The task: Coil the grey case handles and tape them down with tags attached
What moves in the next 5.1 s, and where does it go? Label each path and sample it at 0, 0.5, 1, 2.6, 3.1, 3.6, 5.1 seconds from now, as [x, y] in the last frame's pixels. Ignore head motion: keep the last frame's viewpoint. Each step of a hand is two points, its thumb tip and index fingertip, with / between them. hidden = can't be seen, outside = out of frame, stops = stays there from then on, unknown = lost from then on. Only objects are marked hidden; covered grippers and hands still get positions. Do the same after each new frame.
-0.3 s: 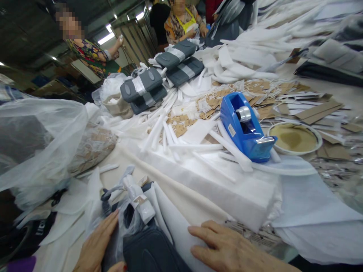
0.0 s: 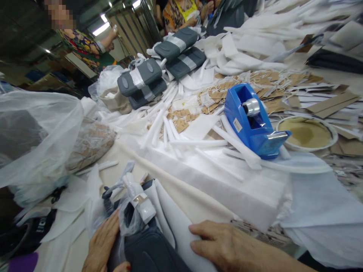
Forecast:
grey case with wrapped handles: [145, 242] [142, 245] [142, 244] hidden [138, 237] [137, 245] hidden
white foam sheet: [180, 228] [174, 230] [171, 221] hidden [166, 212] [169, 220] hidden
right hand: [207, 254]/[194, 260] [192, 257]/[185, 263] [183, 262]/[183, 258] unknown

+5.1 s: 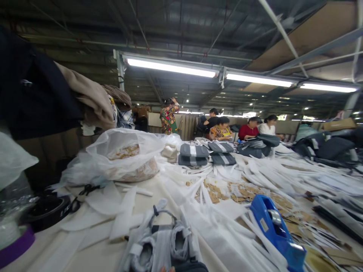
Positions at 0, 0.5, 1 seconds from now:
grey case with wrapped handles: hidden [151, 262] [150, 247]

